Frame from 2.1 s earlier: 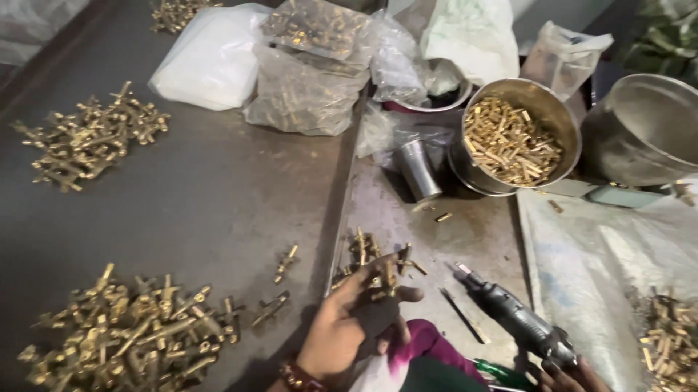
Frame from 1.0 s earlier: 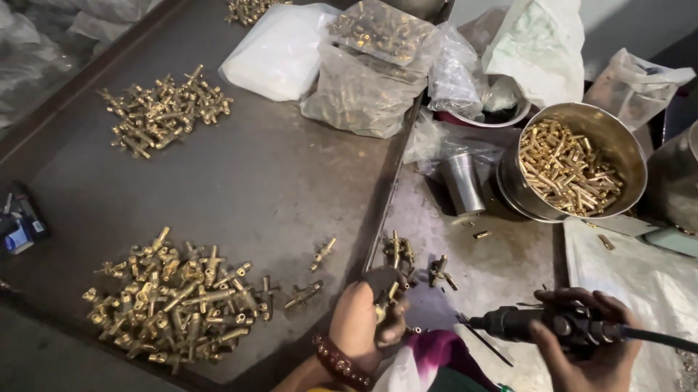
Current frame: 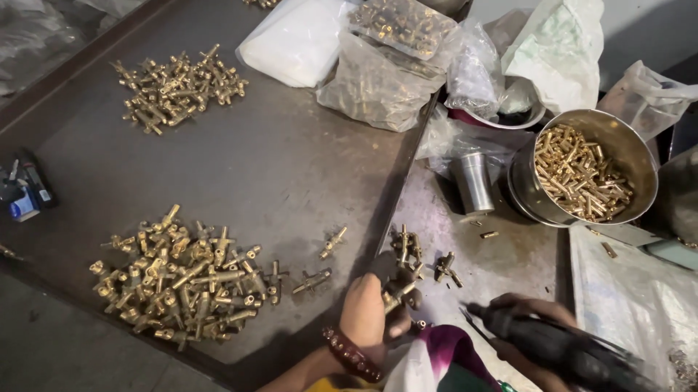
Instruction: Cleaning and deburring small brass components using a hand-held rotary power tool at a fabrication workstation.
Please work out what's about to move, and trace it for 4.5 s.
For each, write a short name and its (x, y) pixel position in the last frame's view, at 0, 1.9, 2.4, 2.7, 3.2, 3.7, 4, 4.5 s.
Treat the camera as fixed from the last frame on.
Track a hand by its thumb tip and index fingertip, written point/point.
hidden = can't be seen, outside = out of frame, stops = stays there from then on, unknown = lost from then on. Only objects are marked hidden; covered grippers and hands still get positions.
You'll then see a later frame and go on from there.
black rotary power tool: (551, 346) hidden hidden hidden (523, 382) (510, 374) (496, 372) (478, 365)
brass valve fitting: (397, 297) (417, 312) (414, 314) (414, 314) (409, 302) (412, 306) (421, 303) (425, 299)
left hand: (388, 260)/(410, 280) (419, 271)/(434, 287) (417, 279)/(433, 292) (417, 275)/(435, 292) (413, 268)/(433, 278) (405, 256)/(430, 293) (410, 259)/(436, 293) (414, 264)/(441, 293)

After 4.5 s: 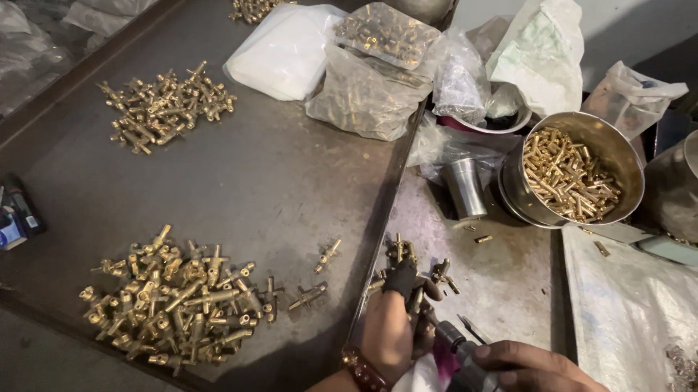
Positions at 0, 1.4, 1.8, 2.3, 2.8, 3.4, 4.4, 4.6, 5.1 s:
black rotary power tool: (476, 370) (479, 367) (488, 360) (589, 352) (566, 347) stops
brass valve fitting: (417, 307) (418, 313) (416, 305) (404, 305) (433, 342) (447, 334) (461, 335) (460, 337) (451, 340)
left hand: (404, 272)/(433, 300) (409, 293)/(430, 297) (409, 278)/(425, 271) (403, 266)/(422, 273) (445, 291)/(453, 321) (430, 323)/(444, 338) (443, 336)/(449, 328) (445, 336)/(451, 330) (443, 327)/(447, 323)
right hand: (513, 380)/(493, 370) (523, 387)/(514, 365) (527, 362)/(508, 347) (575, 333)/(555, 341) (463, 335)/(462, 318) (472, 324)/(467, 339) (476, 317)/(474, 350) (475, 320)/(470, 353) (464, 342)/(455, 360)

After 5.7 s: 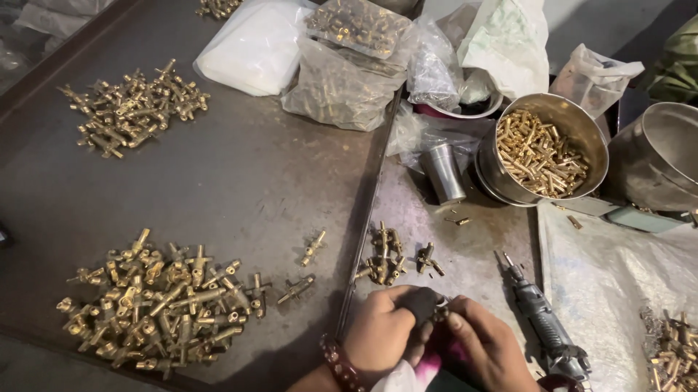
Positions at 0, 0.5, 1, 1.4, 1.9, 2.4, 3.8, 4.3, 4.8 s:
brass valve fitting: (438, 311) (452, 313) (393, 270) (256, 234) stops
brass valve fitting: (296, 290) (296, 290) (296, 290) (296, 290) (291, 275) (318, 281) (278, 281) stops
brass valve fitting: (313, 247) (313, 247) (313, 247) (313, 247) (313, 247) (331, 245) (279, 242) stops
brass valve fitting: hidden hidden (408, 318) (408, 318) (408, 318) (408, 318) (410, 276) (418, 293) (413, 296)
left hand: (426, 301)/(435, 314) (434, 318)/(450, 301) (379, 293)/(397, 264) (274, 264)/(267, 224) (287, 295)/(294, 263) (319, 269)/(327, 245) (404, 292)/(407, 264) (404, 289)/(419, 286) (396, 322)/(408, 259)
right hand: (452, 321)/(444, 316) (466, 308)/(455, 330) (456, 329)/(448, 322) (446, 343)/(438, 328) unknown

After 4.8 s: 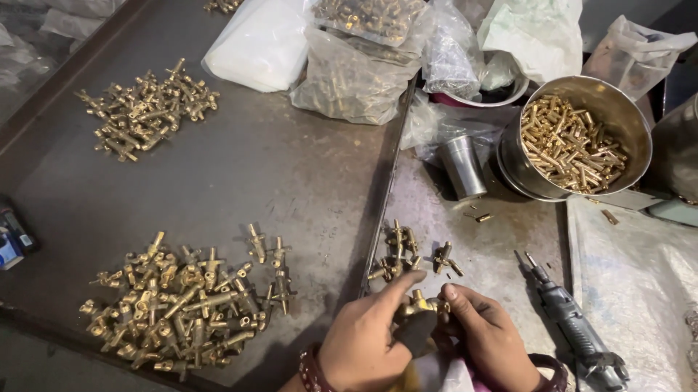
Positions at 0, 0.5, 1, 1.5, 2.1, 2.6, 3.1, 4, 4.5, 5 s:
brass valve fitting: (423, 306) (423, 308) (393, 290) (290, 269) stops
brass valve fitting: (442, 257) (442, 257) (442, 257) (445, 255) (404, 293) (419, 296) (416, 299) (346, 276) (301, 270) (301, 270)
brass valve fitting: hidden hidden hidden (412, 248) (412, 248) (412, 248) (412, 248) (412, 248) (411, 245) (393, 278)
left hand: (403, 335)/(416, 268) (398, 335)/(423, 274) (396, 320)/(400, 271) (359, 280)/(367, 250) (383, 298)/(400, 277) (402, 296)/(409, 311) (408, 303)/(418, 276) (336, 304)/(349, 251) (396, 344)/(406, 304) (382, 299)/(391, 280)
right hand: (452, 290)/(436, 306) (449, 298)/(431, 294) (453, 294)/(435, 291) (443, 250)/(456, 247) (425, 298)/(417, 295) (438, 300)/(431, 312) (440, 303)/(436, 309) (427, 294)/(419, 298) (412, 251)/(424, 248) (412, 303)/(411, 273)

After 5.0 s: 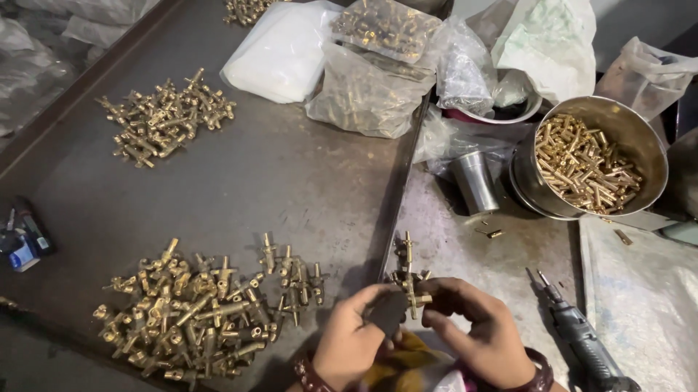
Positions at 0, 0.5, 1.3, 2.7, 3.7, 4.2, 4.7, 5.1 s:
brass valve fitting: (410, 294) (424, 309) (428, 312) (414, 327) (429, 321) (424, 317) (427, 322) (426, 323)
left hand: (395, 312)/(404, 294) (418, 322)/(415, 286) (416, 321)/(425, 308) (388, 325)/(399, 295) (407, 327)/(423, 296) (399, 344)/(423, 287) (398, 336)/(408, 309) (409, 319)/(415, 326)
right hand: (427, 319)/(426, 288) (452, 300)/(430, 308) (448, 304)/(443, 320) (426, 344)/(429, 341) (454, 316)/(449, 340) (457, 319)/(447, 333) (444, 327)/(432, 338) (441, 336)/(438, 325)

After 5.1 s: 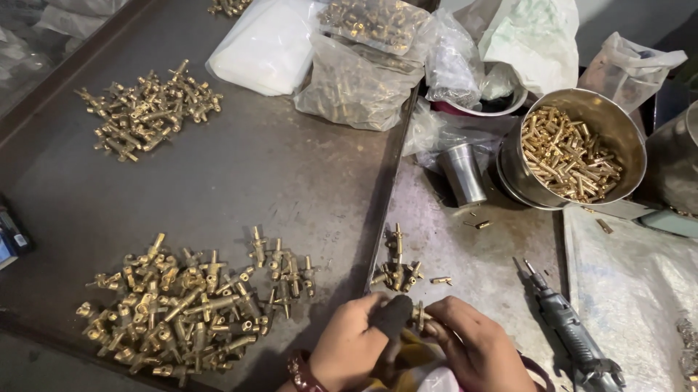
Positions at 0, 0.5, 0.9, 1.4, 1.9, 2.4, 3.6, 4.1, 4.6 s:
brass valve fitting: (418, 316) (411, 315) (415, 316) (416, 318) (417, 311) (417, 313) (533, 261) (674, 328) hidden
left hand: (401, 313)/(406, 319) (395, 334)/(420, 296) (385, 343)/(420, 290) (406, 335)/(421, 275) (410, 326)/(419, 278) (403, 310)/(406, 313) (388, 335)/(400, 300) (403, 335)/(411, 306) (377, 331)/(387, 311)
right hand: (432, 329)/(429, 318) (440, 325)/(439, 338) (446, 315)/(432, 329) (445, 315)/(422, 307) (443, 320)/(422, 313) (430, 327)/(430, 313) (541, 273)/(534, 274) (689, 326)/(681, 341) outside

